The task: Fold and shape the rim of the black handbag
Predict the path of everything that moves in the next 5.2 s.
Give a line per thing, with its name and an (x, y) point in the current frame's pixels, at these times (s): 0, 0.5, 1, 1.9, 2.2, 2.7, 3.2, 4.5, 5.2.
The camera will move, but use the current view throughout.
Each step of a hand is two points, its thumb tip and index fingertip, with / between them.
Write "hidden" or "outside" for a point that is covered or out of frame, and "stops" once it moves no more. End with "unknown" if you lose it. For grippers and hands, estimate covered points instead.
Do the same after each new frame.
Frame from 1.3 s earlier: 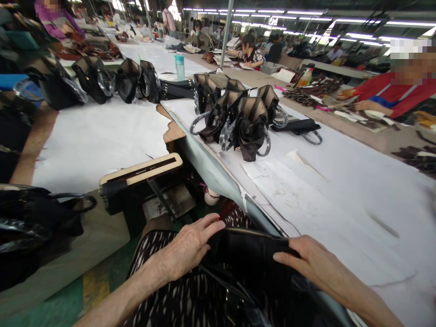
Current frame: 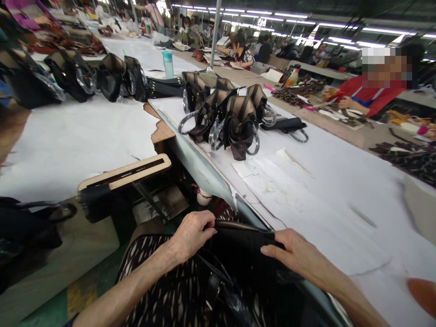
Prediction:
black handbag with plastic-wrapped handles: (240, 267) (239, 265) (239, 263) (241, 264) (235, 266) (231, 267) (235, 273) (218, 237) (223, 251)
left hand: (214, 230)/(210, 234) (217, 225)/(212, 229) (217, 225)/(224, 220) (220, 238)/(226, 240) (218, 240)/(225, 241) (216, 241)/(223, 240) (219, 243)/(228, 241) (183, 223)/(203, 209) (203, 233)/(213, 222)
right hand: (262, 246)/(281, 259) (264, 248)/(280, 258) (267, 248)/(281, 256) (267, 249)/(263, 243) (262, 240)/(259, 248) (258, 235)/(260, 247) (232, 237)/(240, 246) (240, 208)/(247, 219) (246, 224)/(255, 239)

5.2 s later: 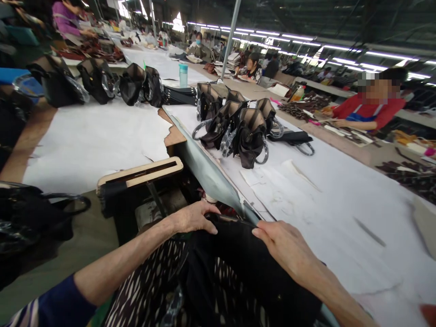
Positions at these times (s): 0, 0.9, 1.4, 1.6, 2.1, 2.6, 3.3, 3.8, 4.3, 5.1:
black handbag with plastic-wrapped handles: (235, 254) (237, 251) (236, 247) (235, 247) (237, 248) (235, 248) (236, 248) (238, 249) (234, 242) (227, 269)
left hand: (217, 235)/(225, 225) (222, 227)/(229, 226) (226, 225)/(230, 228) (227, 225)/(231, 228) (228, 225)/(231, 227) (226, 224)/(234, 224) (228, 224)/(232, 226) (230, 224)/(235, 220) (213, 241)/(211, 210) (199, 240)/(206, 237)
right hand: (257, 230)/(266, 245) (246, 223)/(241, 218) (246, 221)/(242, 216) (246, 219)/(241, 220) (246, 217)/(242, 222) (245, 219)/(241, 222) (236, 217)/(238, 224) (234, 221)/(234, 218) (232, 213)/(237, 222) (246, 234)/(258, 233)

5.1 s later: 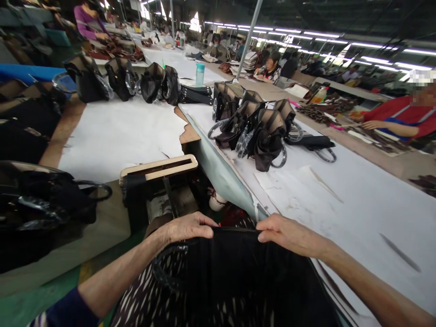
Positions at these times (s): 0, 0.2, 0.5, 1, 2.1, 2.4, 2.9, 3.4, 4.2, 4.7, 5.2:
black handbag with plastic-wrapped handles: (242, 270) (242, 272) (243, 273) (244, 269) (252, 280) (253, 282) (252, 283) (251, 282) (254, 282) stops
left hand: (216, 238)/(220, 236) (219, 228)/(221, 239) (221, 234)/(223, 239) (221, 232)/(222, 239) (236, 246)/(237, 252) (237, 247)/(236, 251) (237, 249)/(237, 253) (237, 251)/(237, 251) (243, 245)/(237, 255) (244, 244)/(233, 251) (254, 248)/(247, 252)
right hand: (262, 238)/(275, 238) (261, 240)/(276, 241) (261, 241)/(276, 241) (260, 239)/(276, 240) (261, 248)/(261, 252) (262, 250)/(272, 254) (261, 246)/(269, 252) (256, 245)/(264, 250) (257, 249)/(260, 251) (257, 248)/(274, 251) (255, 243)/(272, 247)

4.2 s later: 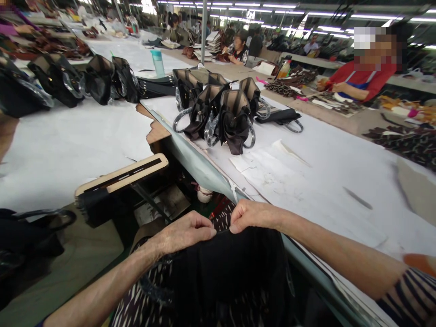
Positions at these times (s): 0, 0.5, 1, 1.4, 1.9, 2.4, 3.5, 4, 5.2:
black handbag with plastic-wrapped handles: (230, 267) (231, 268) (232, 266) (228, 262) (230, 267) (228, 269) (221, 273) (219, 269) (217, 260)
left hand: (217, 235)/(213, 245) (217, 233)/(207, 243) (228, 234)/(223, 239) (224, 231)/(223, 237) (224, 231)/(224, 235) (202, 218)/(203, 232) (194, 238)/(197, 243) (177, 220)/(188, 236) (204, 233)/(193, 241)
right hand: (231, 234)/(236, 235) (232, 232)/(248, 231) (230, 228)/(247, 227) (236, 219)/(249, 225) (238, 228)/(251, 227) (222, 229)/(234, 234) (210, 236)/(224, 234) (210, 233)/(223, 232) (245, 222)/(250, 224)

